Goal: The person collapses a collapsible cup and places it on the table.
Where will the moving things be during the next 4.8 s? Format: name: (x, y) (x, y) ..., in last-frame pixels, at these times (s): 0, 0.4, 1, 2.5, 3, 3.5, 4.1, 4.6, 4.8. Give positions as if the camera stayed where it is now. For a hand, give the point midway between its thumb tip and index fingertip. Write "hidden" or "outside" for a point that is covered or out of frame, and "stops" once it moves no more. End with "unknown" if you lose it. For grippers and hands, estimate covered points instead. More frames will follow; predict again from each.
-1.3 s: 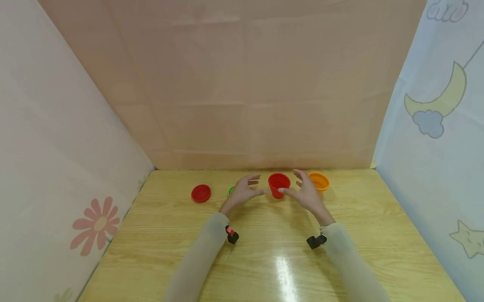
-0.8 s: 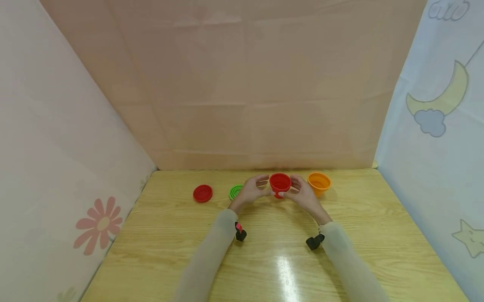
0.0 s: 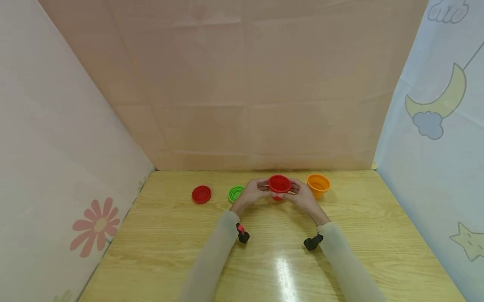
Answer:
red collapsible cup: (279, 186) (276, 192) (272, 210) (263, 223) stops
left hand: (280, 188) (275, 193) (273, 213) (257, 220) (260, 223) (261, 223) (260, 220) (259, 224) (259, 225)
right hand: (286, 188) (282, 194) (281, 214) (270, 222) (271, 227) (275, 220) stops

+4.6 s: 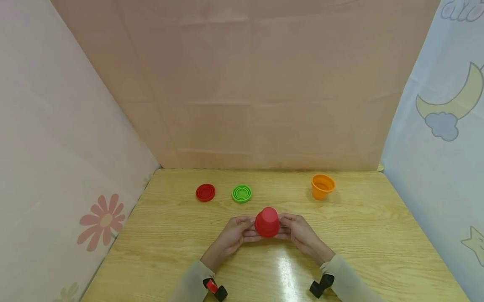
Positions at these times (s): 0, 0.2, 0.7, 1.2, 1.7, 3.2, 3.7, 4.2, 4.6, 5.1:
red collapsible cup: (267, 222) (267, 223) (266, 224) (265, 229) (265, 232) (263, 223) (265, 224) stops
right hand: (277, 222) (277, 222) (276, 223) (273, 224) (272, 226) (274, 226) (273, 231) (277, 229) stops

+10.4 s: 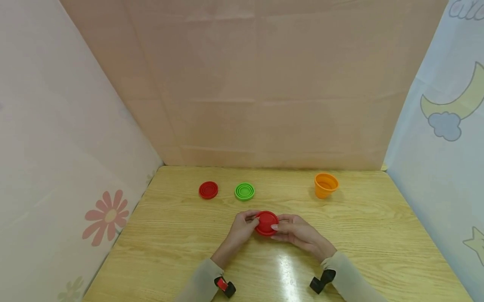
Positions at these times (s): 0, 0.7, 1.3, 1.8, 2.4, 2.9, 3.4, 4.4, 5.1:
left hand: (264, 219) (268, 219) (270, 224) (269, 223) (269, 223) (268, 221) (269, 225) (267, 229) (267, 223)

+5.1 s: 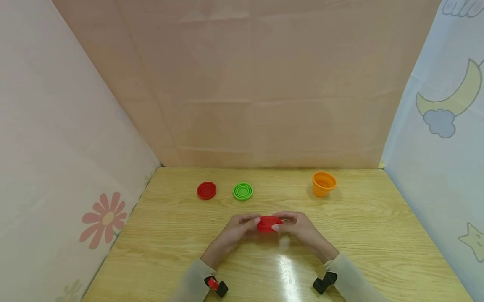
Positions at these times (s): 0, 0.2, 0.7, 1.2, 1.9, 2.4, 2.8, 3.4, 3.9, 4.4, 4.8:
red collapsible cup: (269, 224) (270, 222) (269, 222) (268, 221) (266, 223) (266, 227) (268, 226) (274, 211) (280, 194) (280, 189) (279, 189)
left hand: (266, 222) (266, 223) (266, 226) (265, 224) (263, 224) (262, 225) (264, 225) (269, 209) (277, 193) (278, 190) (276, 189)
right hand: (277, 225) (278, 223) (278, 224) (281, 219) (279, 226) (279, 228) (282, 228) (286, 213) (293, 194) (293, 188) (292, 188)

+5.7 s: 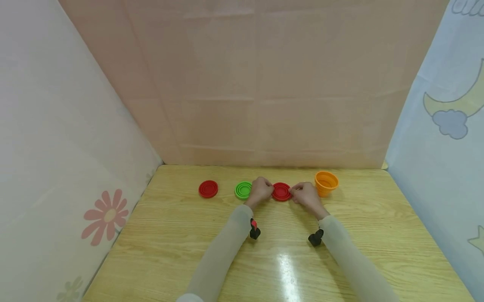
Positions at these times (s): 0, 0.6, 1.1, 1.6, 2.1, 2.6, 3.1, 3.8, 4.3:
orange collapsible cup: (326, 183) (326, 183) (326, 183) (326, 183) (326, 183) (324, 183) (302, 192) (270, 211) (265, 215)
left hand: (277, 191) (295, 178) (310, 181) (326, 185) (329, 185) (325, 184) (304, 194) (272, 213) (267, 217)
right hand: (294, 192) (307, 189) (342, 181) (342, 185) (338, 187) (336, 186) (314, 197) (279, 215) (274, 219)

